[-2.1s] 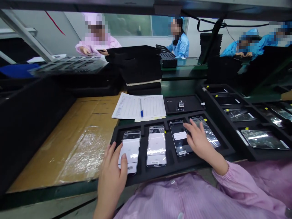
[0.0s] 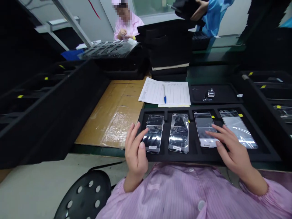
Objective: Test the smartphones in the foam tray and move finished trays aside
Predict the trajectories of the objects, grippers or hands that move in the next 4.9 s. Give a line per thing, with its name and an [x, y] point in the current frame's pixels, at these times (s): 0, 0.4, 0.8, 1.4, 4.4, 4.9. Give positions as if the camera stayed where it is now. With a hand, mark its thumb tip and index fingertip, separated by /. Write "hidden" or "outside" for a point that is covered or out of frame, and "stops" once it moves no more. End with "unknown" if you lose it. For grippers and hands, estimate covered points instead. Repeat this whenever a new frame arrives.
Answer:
left hand: [141, 144]/[148, 131] [145, 138]/[150, 128] [143, 140]/[148, 132] [128, 138]/[142, 130] unknown
right hand: [217, 143]/[208, 134] [217, 137]/[213, 128] [217, 135]/[214, 128] [217, 132]/[216, 125] unknown

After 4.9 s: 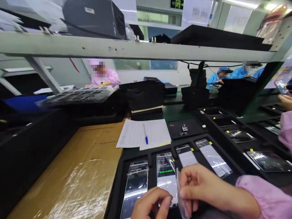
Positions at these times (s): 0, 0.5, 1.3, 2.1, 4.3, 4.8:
small clear zip bag of parts: [182, 196] [174, 188] [174, 188] [172, 182] hidden hidden
small SIM card tray: hidden hidden hidden hidden [156, 154] [155, 168]
right hand: [175, 198]/[181, 193] [172, 200]/[177, 197] [173, 194]/[177, 195] [183, 176]/[185, 178] [156, 156]/[158, 151] [167, 171]/[159, 176]

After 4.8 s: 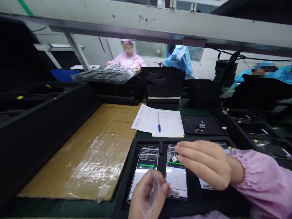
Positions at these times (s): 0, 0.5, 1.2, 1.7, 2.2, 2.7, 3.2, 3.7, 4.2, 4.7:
small clear zip bag of parts: hidden [152, 189] [154, 187] [155, 186] [153, 184] [151, 182] [151, 181] [159, 181] [166, 186] [170, 184]
small SIM card tray: [174, 158] [172, 173] [170, 172] [171, 173] [169, 167] [169, 167] [169, 167] hidden hidden hidden
right hand: [189, 164]/[178, 167] [181, 189]/[178, 185] [183, 185]/[172, 180] [182, 181]/[175, 179] [171, 179]/[175, 171] [170, 186]/[173, 172] [170, 182]/[172, 171] [181, 165]/[177, 168] [191, 111]/[192, 113] [183, 117]/[185, 117]

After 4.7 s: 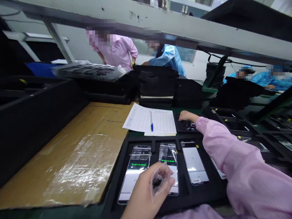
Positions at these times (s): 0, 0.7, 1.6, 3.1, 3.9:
small clear zip bag of parts: [160, 182] [159, 189] [164, 187] [172, 184] [177, 187]
left hand: [174, 176]/[171, 181] [174, 185]/[171, 179] [149, 175]/[149, 173] [162, 175]/[158, 173] [169, 176]/[169, 174]
right hand: [175, 116]/[177, 117] [166, 173]/[160, 170] [178, 175]/[179, 175] [176, 180]/[177, 178] [177, 176]/[178, 178]

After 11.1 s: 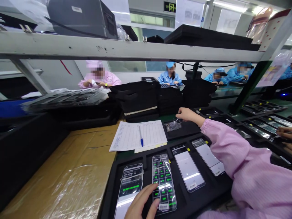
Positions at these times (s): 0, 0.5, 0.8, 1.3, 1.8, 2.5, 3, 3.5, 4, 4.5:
right hand: [176, 117]/[179, 117] [172, 123]/[176, 123] [176, 120]/[180, 125] [178, 123]/[179, 124] [178, 120]/[180, 122] unknown

